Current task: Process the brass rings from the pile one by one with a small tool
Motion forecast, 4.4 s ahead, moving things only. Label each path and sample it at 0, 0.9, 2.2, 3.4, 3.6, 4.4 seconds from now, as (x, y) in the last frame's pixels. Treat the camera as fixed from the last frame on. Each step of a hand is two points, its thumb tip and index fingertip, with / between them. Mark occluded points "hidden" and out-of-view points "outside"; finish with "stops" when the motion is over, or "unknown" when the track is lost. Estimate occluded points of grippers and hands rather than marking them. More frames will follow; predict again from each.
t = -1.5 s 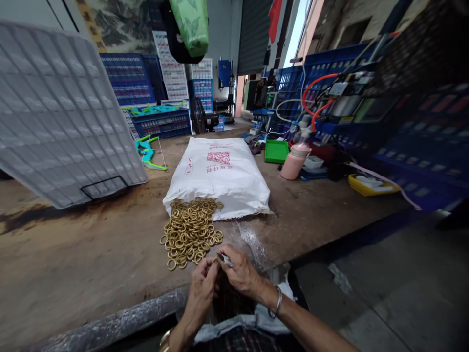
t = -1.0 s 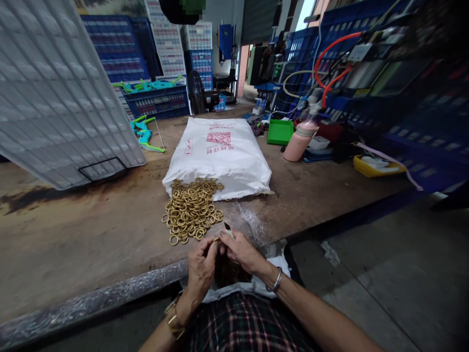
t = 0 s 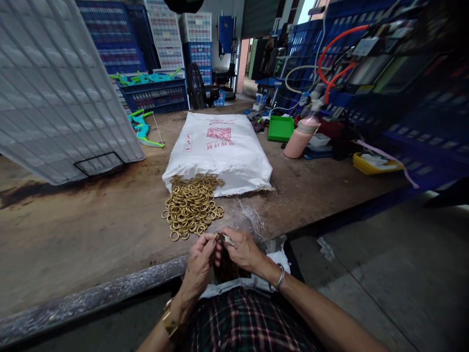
small trimming knife: (228, 241) (227, 218) (219, 226) (217, 240) stops
left hand: (217, 238)/(218, 243) (218, 243)/(219, 249) (209, 237)/(212, 236) (207, 236)/(208, 244) stops
right hand: (225, 240)/(221, 244) (230, 223)/(225, 220) (210, 228)/(214, 240) (219, 244)/(215, 246) stops

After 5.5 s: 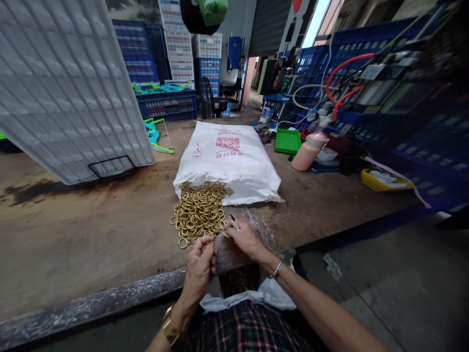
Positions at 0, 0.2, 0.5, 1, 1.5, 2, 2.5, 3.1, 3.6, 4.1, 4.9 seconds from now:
small trimming knife: (234, 222) (231, 232) (229, 235) (227, 239) (226, 247) (222, 249) (226, 211) (228, 211) (220, 231) (222, 229) (224, 227)
brass ring: (226, 232) (221, 247) (217, 245) (217, 247) (217, 246) (215, 248) (212, 252) hidden hidden hidden hidden
handful of brass rings: hidden hidden hidden hidden hidden hidden (206, 271) (206, 256) hidden hidden hidden
left hand: (216, 242)/(213, 240) (220, 246)/(219, 238) (216, 249)/(218, 245) (217, 248)/(219, 262) (214, 245)/(216, 255) (214, 246)/(214, 258) (209, 245)/(212, 252) (208, 232)/(210, 242) (210, 232)/(212, 242) stops
right hand: (228, 229)/(226, 232) (221, 243)/(221, 244) (218, 242)/(219, 245) (218, 241)/(223, 249) (223, 247)/(223, 254) (228, 254)/(221, 252) (224, 212)/(225, 212) (224, 210)/(221, 214) (211, 229)/(210, 234) (212, 228)/(214, 237) (216, 226)/(216, 234)

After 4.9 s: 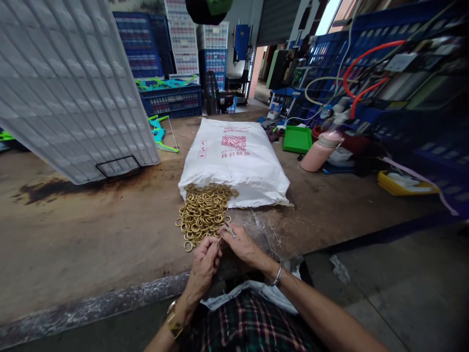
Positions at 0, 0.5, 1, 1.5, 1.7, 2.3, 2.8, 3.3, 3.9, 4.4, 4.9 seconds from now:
small trimming knife: (230, 232) (223, 243) (223, 238) (230, 214) (230, 215) (233, 221) (229, 227) (230, 231) (226, 234) (230, 193) (236, 198)
brass ring: hidden hidden hidden (227, 228) (227, 228) (221, 235) (219, 238) (219, 238) (218, 239) hidden hidden
handful of brass rings: hidden hidden hidden (208, 263) (207, 263) (206, 250) hidden hidden hidden (211, 261) (211, 265)
left hand: (219, 239)/(219, 249) (217, 238)/(217, 246) (220, 243)/(218, 254) (212, 242)/(213, 245) (212, 243)/(213, 243) (219, 238)/(218, 236) (217, 237)/(218, 242) (217, 238)/(216, 245) (220, 241)/(217, 252) (218, 243)/(220, 246) (216, 244)/(219, 253)
right hand: (222, 231)/(222, 239) (230, 246)/(223, 245) (232, 242)/(225, 237) (229, 217)/(229, 215) (232, 218)/(230, 216) (224, 230)/(222, 230) (218, 232)/(221, 239) (223, 231)/(222, 238) (234, 240)/(227, 237) (233, 197)/(229, 192) (221, 190)/(219, 188)

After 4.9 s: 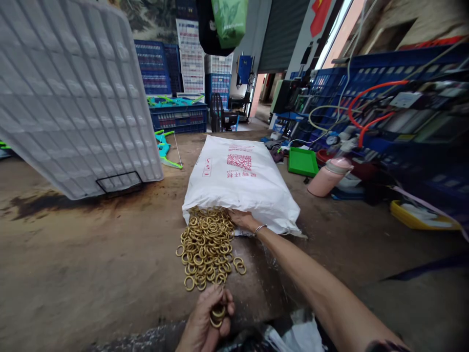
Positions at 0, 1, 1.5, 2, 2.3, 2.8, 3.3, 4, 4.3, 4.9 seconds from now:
small trimming knife: (243, 224) (263, 246) (263, 274) (266, 283) (261, 284) (257, 290) (245, 304) (254, 256) (252, 255) (263, 280)
brass ring: hidden (251, 260) (253, 300) (250, 298) (249, 302) (246, 297) (244, 307) hidden hidden hidden
handful of brass rings: (218, 315) hidden hidden hidden hidden (244, 339) hidden hidden hidden hidden
left hand: (224, 287)/(226, 297) (238, 291)/(234, 291) (254, 311)/(252, 295) (252, 302)/(251, 305) (253, 304)/(250, 310) (247, 303)/(243, 310) (244, 302)/(242, 314) unknown
right hand: (226, 214)/(224, 211) (252, 254)/(247, 249) (252, 293)/(248, 283) (250, 288)/(248, 292) (250, 291)/(250, 297) (253, 291)/(245, 291) (255, 312)/(242, 306) (254, 258)/(252, 256) (252, 257)/(251, 255) (257, 278)/(255, 279)

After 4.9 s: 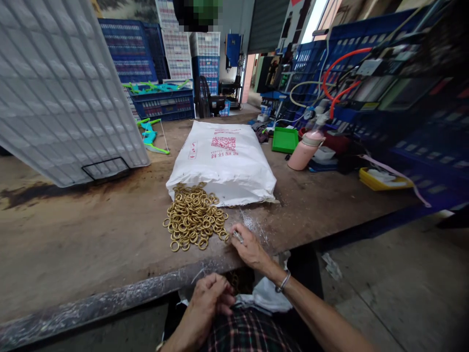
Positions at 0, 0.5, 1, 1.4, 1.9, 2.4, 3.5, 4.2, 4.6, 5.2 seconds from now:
small trimming knife: (237, 237) (231, 244) (229, 244) (226, 255) (223, 257) (225, 235) (231, 240) (231, 239) (228, 242) (225, 254)
brass ring: (229, 241) (222, 253) (221, 255) (218, 252) (217, 257) (211, 264) hidden hidden hidden hidden
left hand: (227, 273)/(227, 283) (223, 250)/(223, 260) (222, 255)/(222, 261) (217, 252)/(218, 259) (218, 256)/(217, 265) (211, 256)/(212, 258) (215, 248)/(216, 254) (219, 254)/(222, 251) (220, 255)/(221, 260) (214, 250)/(215, 260)
right hand: (232, 235)/(231, 236) (223, 246)/(225, 251) (223, 247)/(223, 253) (227, 257)/(223, 261) (228, 260)/(222, 257) (226, 238)/(226, 232) (220, 246)/(223, 252) (220, 247)/(220, 250) (220, 245)/(222, 255) (225, 256)/(222, 261)

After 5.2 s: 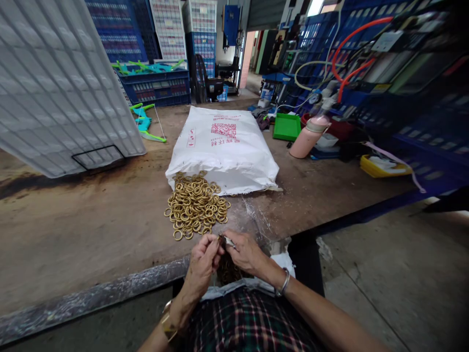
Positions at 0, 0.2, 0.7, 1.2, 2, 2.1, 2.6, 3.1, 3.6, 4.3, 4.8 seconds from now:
small trimming knife: (229, 242) (226, 243) (224, 243) (224, 243) (211, 231) (216, 227) (223, 225) (225, 223) (221, 236) (220, 226) (214, 223)
brass ring: (221, 239) (220, 240) (219, 241) (218, 242) (196, 261) (197, 257) hidden hidden hidden hidden hidden
brass ring: hidden hidden hidden hidden hidden hidden (211, 230) (214, 231) (215, 232) (211, 240) (199, 247)
left hand: (219, 238)/(220, 248) (219, 238)/(219, 246) (219, 237)/(219, 248) (218, 241)/(219, 253) (198, 244)/(199, 249) (200, 239)/(199, 244) (210, 231)/(211, 237) (212, 231)/(213, 241) (212, 231)/(213, 241) (209, 237)/(213, 250) (200, 234)/(201, 239)
right hand: (230, 244)/(226, 248) (230, 247)/(224, 249) (231, 246)/(225, 245) (230, 248)/(225, 247) (215, 234)/(208, 230) (215, 230)/(210, 229) (214, 226)/(214, 231) (218, 223)/(217, 230) (226, 242)/(218, 243) (224, 230)/(218, 227) (219, 226)/(212, 224)

